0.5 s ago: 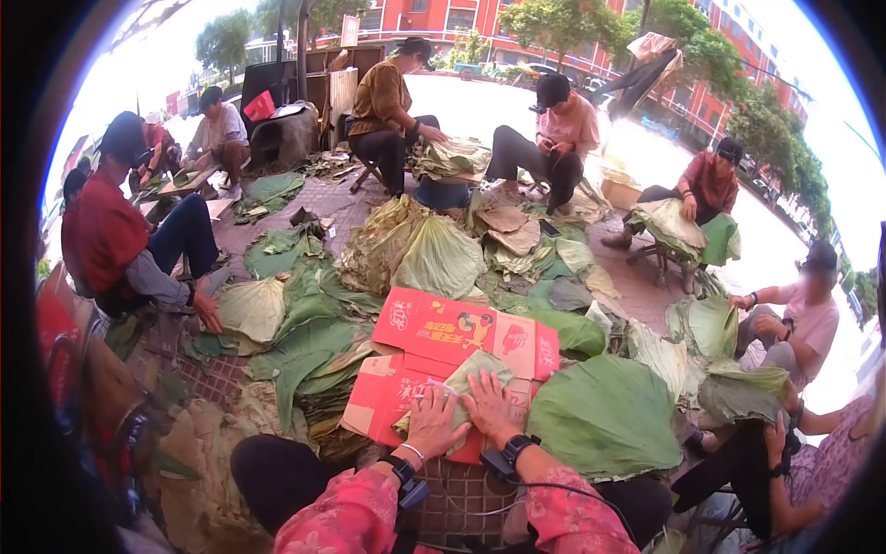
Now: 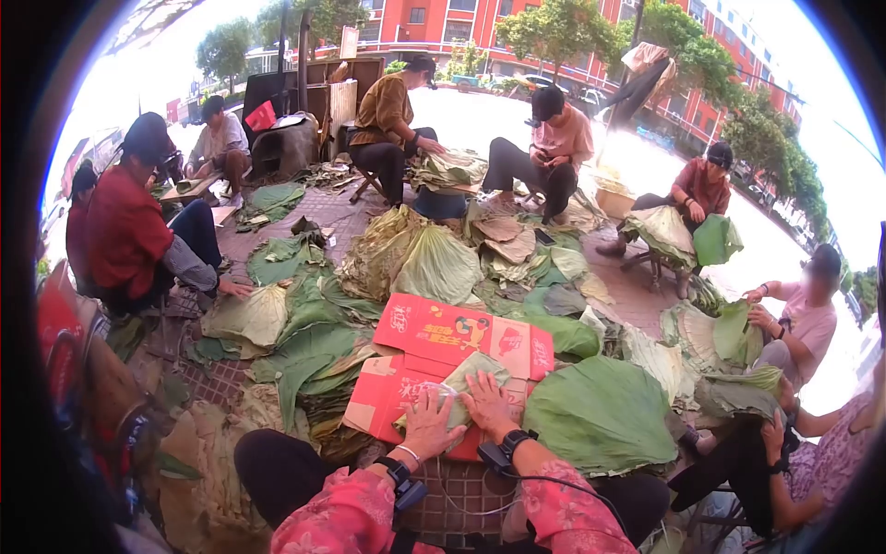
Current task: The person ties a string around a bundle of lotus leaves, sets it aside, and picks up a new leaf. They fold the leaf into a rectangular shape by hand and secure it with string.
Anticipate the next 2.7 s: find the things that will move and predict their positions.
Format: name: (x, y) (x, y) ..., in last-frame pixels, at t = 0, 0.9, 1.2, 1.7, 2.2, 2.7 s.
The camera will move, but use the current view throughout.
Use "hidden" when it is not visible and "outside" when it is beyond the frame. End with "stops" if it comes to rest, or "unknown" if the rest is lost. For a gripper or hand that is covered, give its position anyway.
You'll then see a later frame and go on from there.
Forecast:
thin white string: (442, 389) (441, 389) (442, 388) (444, 388) (444, 388) (448, 373)

